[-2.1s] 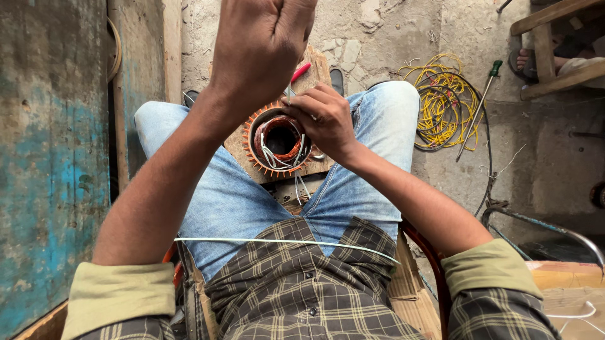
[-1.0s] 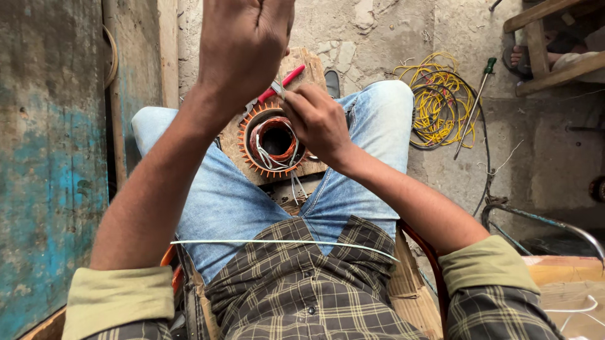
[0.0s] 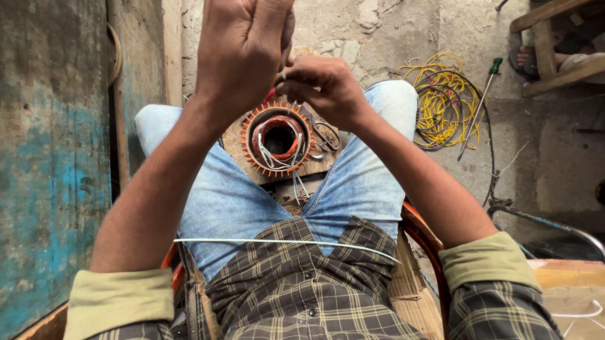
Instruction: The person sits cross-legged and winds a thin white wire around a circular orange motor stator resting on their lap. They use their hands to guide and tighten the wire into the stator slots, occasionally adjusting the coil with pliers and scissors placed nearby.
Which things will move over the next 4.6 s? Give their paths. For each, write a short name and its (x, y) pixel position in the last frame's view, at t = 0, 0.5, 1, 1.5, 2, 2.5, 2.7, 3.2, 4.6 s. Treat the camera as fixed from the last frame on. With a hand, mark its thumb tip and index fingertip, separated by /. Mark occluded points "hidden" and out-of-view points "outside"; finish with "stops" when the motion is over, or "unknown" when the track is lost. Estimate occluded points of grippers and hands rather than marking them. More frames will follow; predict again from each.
small silver cutter blade: (282, 76) (283, 83) (283, 90) stops
left hand: outside/(282, 56) outside/(284, 48) outside/(286, 41) outside/(283, 47) outside/(279, 55) outside/(282, 43) outside/(283, 43) outside/(287, 39) outside/(279, 44)
right hand: (283, 88)/(280, 85) (283, 98)/(282, 91) (283, 103)/(290, 100) (286, 101)/(285, 96) (283, 100)/(286, 101) (282, 101)/(274, 91) (285, 98)/(280, 91) (282, 108)/(284, 100) (283, 99)/(285, 96)

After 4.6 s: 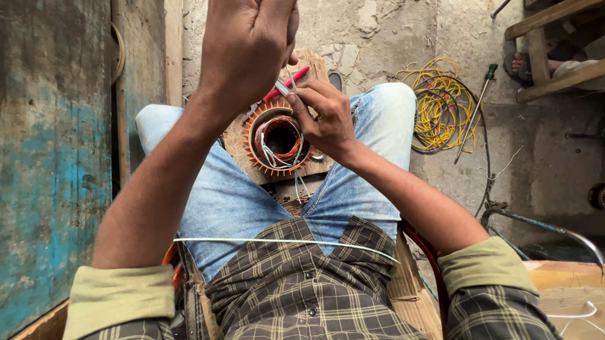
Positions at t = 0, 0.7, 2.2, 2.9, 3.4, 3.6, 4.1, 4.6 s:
left hand: outside/(286, 43) outside/(288, 43) outside/(298, 38) outside/(296, 37) outside/(292, 43) outside/(299, 33) outside/(309, 33) outside/(299, 37)
right hand: (288, 98)/(289, 95) (287, 113)/(282, 104) (289, 109)/(291, 104) (286, 104)/(289, 97) (286, 110)/(290, 102) (286, 100)/(287, 94) (293, 97)/(295, 94) (287, 110)/(292, 108)

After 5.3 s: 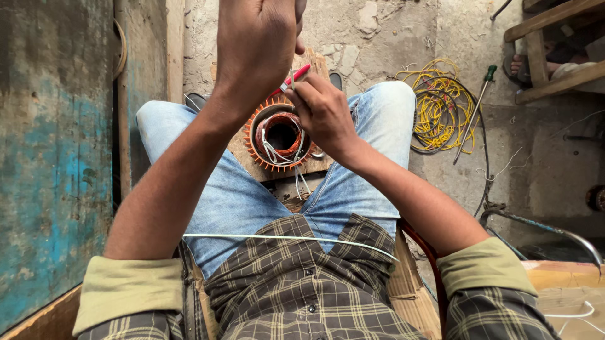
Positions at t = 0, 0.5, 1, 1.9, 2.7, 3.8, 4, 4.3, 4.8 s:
right hand: (288, 92)/(294, 91) (291, 101)/(289, 90) (296, 93)/(298, 88) (289, 108)/(296, 107) (288, 95)/(297, 97) (286, 97)/(294, 98) (287, 100)/(297, 104) (286, 100)/(285, 94) (289, 92)/(294, 89)

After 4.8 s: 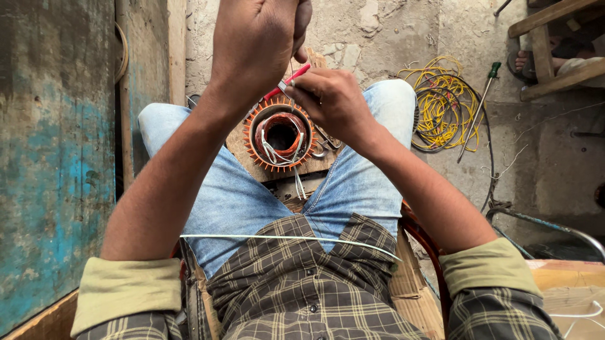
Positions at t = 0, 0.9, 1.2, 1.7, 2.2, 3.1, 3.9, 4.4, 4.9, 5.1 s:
thin copper lead wire: (292, 72) (292, 73) (293, 78) (290, 82) (289, 80) (292, 76) (288, 80) (293, 86) stops
left hand: outside/(293, 38) outside/(290, 38) outside/(294, 48) outside/(299, 40) outside/(296, 40) outside/(286, 51) outside/(286, 39) outside/(313, 47) outside/(297, 48) outside/(298, 49)
right hand: (288, 91)/(293, 88) (288, 94)/(294, 96) (294, 93)/(300, 93) (290, 108)/(297, 109) (289, 111)/(291, 108) (292, 93)/(294, 89) (291, 110)/(296, 106) (286, 102)/(292, 97) (286, 106)/(299, 103) (285, 109)/(297, 105)

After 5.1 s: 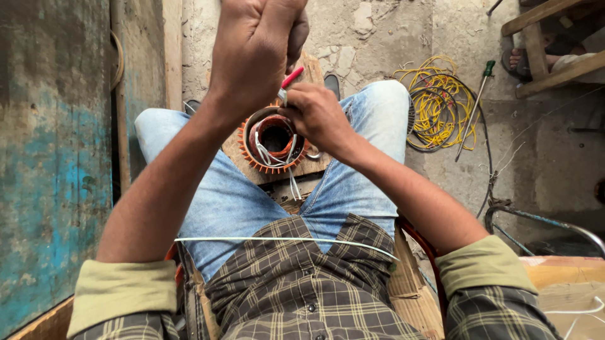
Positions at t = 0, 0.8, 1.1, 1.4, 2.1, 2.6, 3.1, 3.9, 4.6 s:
left hand: outside/(290, 54) outside/(286, 53) outside/(286, 47) outside/(286, 52) outside/(284, 50) outside/(281, 51) outside/(279, 47) outside/(276, 40) outside/(288, 48)
right hand: (280, 112)/(292, 109) (280, 93)/(282, 86) (278, 100)/(281, 97) (279, 105)/(289, 109) (278, 100)/(281, 91) (277, 101)/(284, 97) (278, 104)/(286, 105) (285, 113)/(282, 107) (286, 112)/(296, 111)

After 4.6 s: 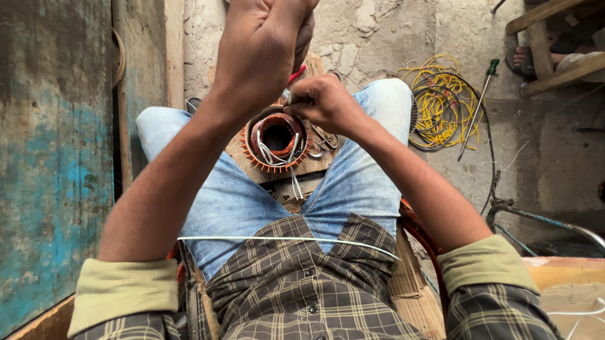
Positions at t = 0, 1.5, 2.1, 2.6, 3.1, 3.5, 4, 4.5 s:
left hand: outside/(289, 45) outside/(282, 38) outside/(276, 39) outside/(270, 38) outside/(274, 41) outside/(277, 45) outside/(278, 41) outside/(284, 45)

